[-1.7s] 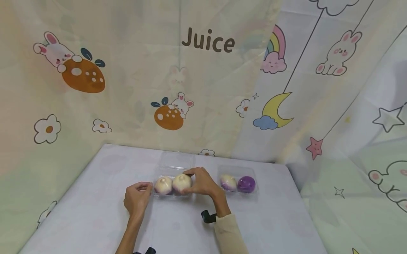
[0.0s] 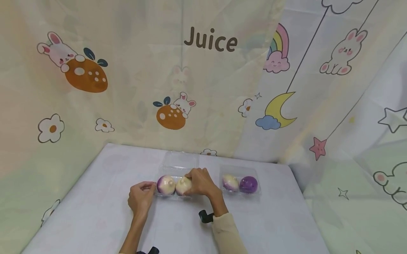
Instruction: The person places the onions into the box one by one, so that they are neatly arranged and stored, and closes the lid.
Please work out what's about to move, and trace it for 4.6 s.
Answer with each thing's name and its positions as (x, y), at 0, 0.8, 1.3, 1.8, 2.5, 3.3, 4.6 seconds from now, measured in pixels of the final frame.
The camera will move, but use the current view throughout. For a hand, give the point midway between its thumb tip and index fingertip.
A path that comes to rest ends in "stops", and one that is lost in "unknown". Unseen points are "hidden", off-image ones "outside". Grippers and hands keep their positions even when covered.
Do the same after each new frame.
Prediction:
right hand: (184, 191) (185, 191) (185, 191) (185, 183) (194, 163) (202, 163) (202, 161)

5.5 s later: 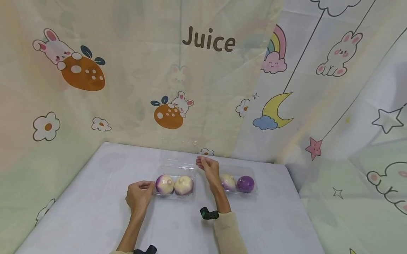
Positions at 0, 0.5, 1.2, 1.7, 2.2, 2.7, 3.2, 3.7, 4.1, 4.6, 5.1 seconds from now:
right hand: (201, 158) (203, 158) (202, 160) (199, 163) (199, 166) (198, 170) (198, 176) (197, 177) stops

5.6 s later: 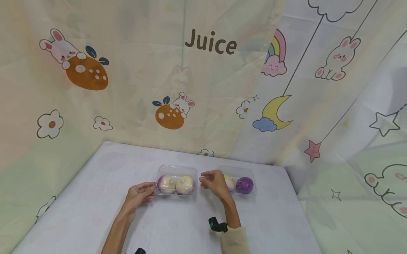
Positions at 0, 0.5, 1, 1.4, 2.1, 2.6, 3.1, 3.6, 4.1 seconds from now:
right hand: (202, 179) (197, 194) (196, 197) (195, 197) (197, 198) stops

